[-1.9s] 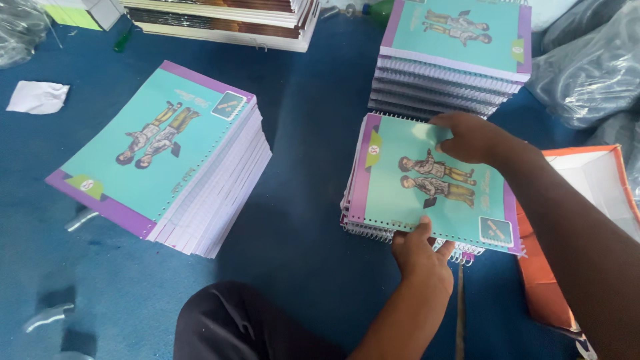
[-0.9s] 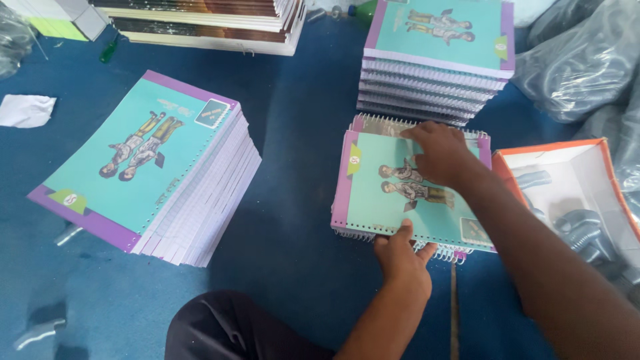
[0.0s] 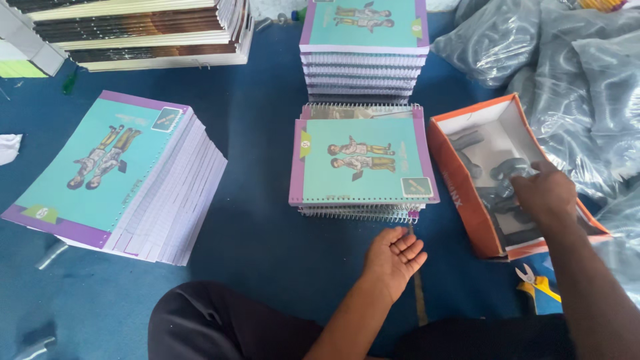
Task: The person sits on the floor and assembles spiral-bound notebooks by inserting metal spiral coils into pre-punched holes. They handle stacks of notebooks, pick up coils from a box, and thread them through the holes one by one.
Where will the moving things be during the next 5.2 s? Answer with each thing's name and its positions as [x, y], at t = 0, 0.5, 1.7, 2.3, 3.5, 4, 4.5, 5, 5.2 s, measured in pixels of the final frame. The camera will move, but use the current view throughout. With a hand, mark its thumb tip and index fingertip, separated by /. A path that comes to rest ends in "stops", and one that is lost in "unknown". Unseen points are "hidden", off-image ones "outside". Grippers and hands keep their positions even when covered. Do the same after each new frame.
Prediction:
spiral binding coil: [520, 180] [520, 186] [377, 264] [382, 264] [365, 260] [363, 250] [345, 235] [342, 240] [340, 241]
left hand: [396, 230]/[404, 232] [396, 235]/[402, 239] [386, 277]/[380, 252] [373, 282]/[367, 258] [349, 267]/[354, 261] [328, 259]/[327, 254] [244, 245]/[244, 247] [202, 253]/[204, 252] [189, 254]/[194, 252]
right hand: [510, 179]/[535, 165] [514, 183]/[523, 178] [402, 270]/[390, 257] [406, 263]/[398, 267] [384, 259]/[375, 261] [408, 244]/[400, 246] [481, 227]/[477, 229] [512, 238]/[507, 235] [524, 239]/[518, 237]

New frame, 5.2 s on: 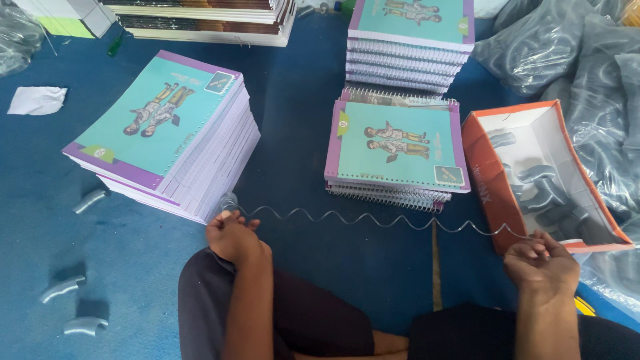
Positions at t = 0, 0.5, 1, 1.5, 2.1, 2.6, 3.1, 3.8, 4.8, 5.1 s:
spiral binding coil: [368, 218] [366, 215] [369, 216] [363, 229] [374, 233] [362, 229] [372, 224] [373, 227] [371, 229] [373, 234]
left hand: [224, 214]/[229, 213] [229, 209]/[231, 207] [320, 214]/[316, 216] [340, 225]/[340, 232] [355, 232]/[358, 241] [374, 241]/[370, 241] [373, 236]/[368, 230] [362, 231]/[361, 217] [366, 238]/[363, 232] [346, 233]/[342, 231]
right hand: [548, 237]/[542, 234] [551, 226]/[545, 224] [428, 218]/[420, 220] [393, 234]/[395, 222] [360, 257]/[363, 235] [383, 239]/[373, 236] [388, 237]/[384, 241] [388, 244]/[385, 250] [385, 249]/[384, 254] [409, 239]/[408, 246]

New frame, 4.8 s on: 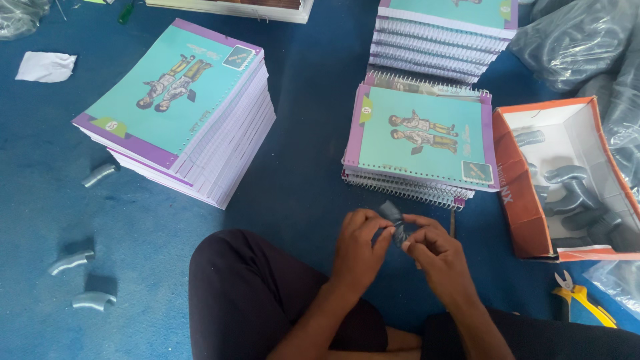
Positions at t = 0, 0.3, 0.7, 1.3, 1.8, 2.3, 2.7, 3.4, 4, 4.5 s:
spiral binding coil: [396, 222] [398, 228] [396, 210] [393, 210] [394, 211] [393, 231] [376, 226] [397, 223] [410, 227] [431, 218]
left hand: [391, 231]/[388, 225] [370, 225]/[366, 223] [320, 198]/[315, 201] [273, 192]/[272, 197] [322, 200]/[317, 208] [366, 225]/[361, 234] [389, 236]/[380, 244] [403, 245]/[401, 238] [403, 242]/[401, 231] [372, 220]/[371, 214]
right hand: [409, 244]/[408, 248] [435, 235]/[433, 242] [498, 221]/[499, 219] [551, 231]/[539, 226] [493, 221]/[496, 224] [421, 234]/[428, 232] [394, 239]/[394, 229] [411, 233]/[406, 230] [428, 232]/[422, 232] [491, 221]/[478, 219]

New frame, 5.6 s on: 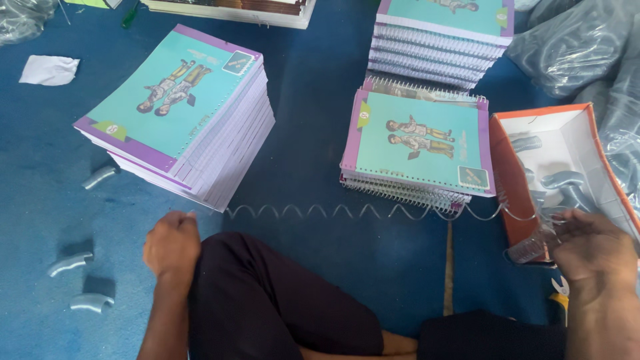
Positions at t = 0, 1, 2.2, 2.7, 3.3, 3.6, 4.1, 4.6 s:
spiral binding coil: [380, 212] [360, 225] [364, 206] [379, 205] [364, 205] [362, 202] [361, 213] [353, 215]
left hand: [190, 214]/[187, 217] [117, 259]/[107, 266] [300, 199]/[291, 208] [344, 195]/[341, 167] [325, 188]/[347, 197] [326, 195]/[348, 191] [317, 207]/[319, 200] [346, 233]/[344, 185]
right hand: [581, 213]/[572, 210] [610, 209]/[591, 203] [415, 204]/[408, 207] [397, 206]/[390, 210] [403, 211]/[408, 201] [418, 218]/[406, 213] [410, 224]/[413, 209] [380, 216]/[387, 202]

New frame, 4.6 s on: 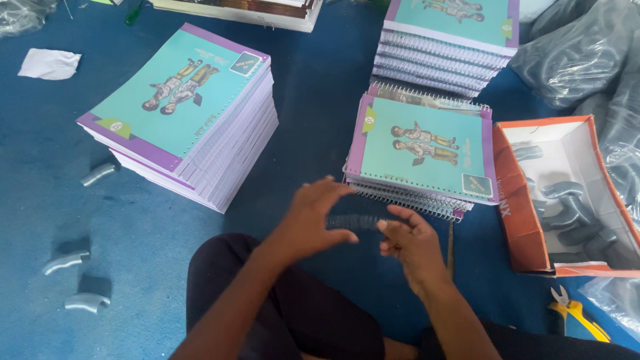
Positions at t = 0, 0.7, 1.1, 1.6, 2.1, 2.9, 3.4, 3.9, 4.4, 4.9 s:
spiral binding coil: [355, 222] [327, 183] [325, 182] [325, 185] [332, 182] [336, 177] [337, 180] [327, 193] stops
left hand: [349, 240]/[347, 192] [331, 194]/[329, 177] [324, 189]/[325, 175] [326, 191]/[328, 178] [327, 186]/[332, 175] [326, 176]/[332, 172] [331, 175]/[338, 176] [345, 166]/[350, 177] stops
right hand: [383, 224]/[388, 210] [387, 169]/[404, 147] [392, 172]/[407, 152] [389, 173]/[404, 152] [359, 197]/[359, 194] [350, 184]/[345, 185] [350, 182]/[345, 186] stops

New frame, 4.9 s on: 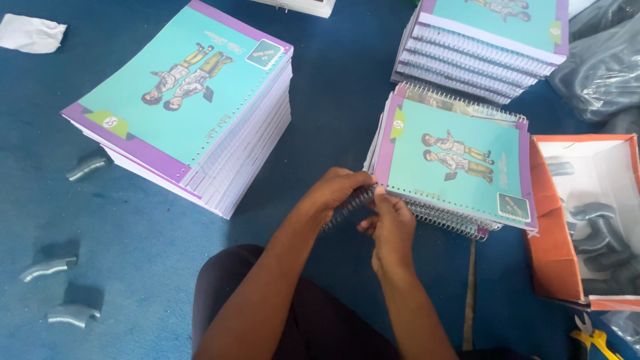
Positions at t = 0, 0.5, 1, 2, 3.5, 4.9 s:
spiral binding coil: [350, 205] [345, 209] [347, 207] [349, 206] [361, 190] [363, 184]
left hand: [370, 177]/[373, 190] [372, 178]/[372, 189] [373, 180]/[373, 192] [373, 178]/[376, 189] [359, 186]/[359, 175] [369, 195]/[368, 177]

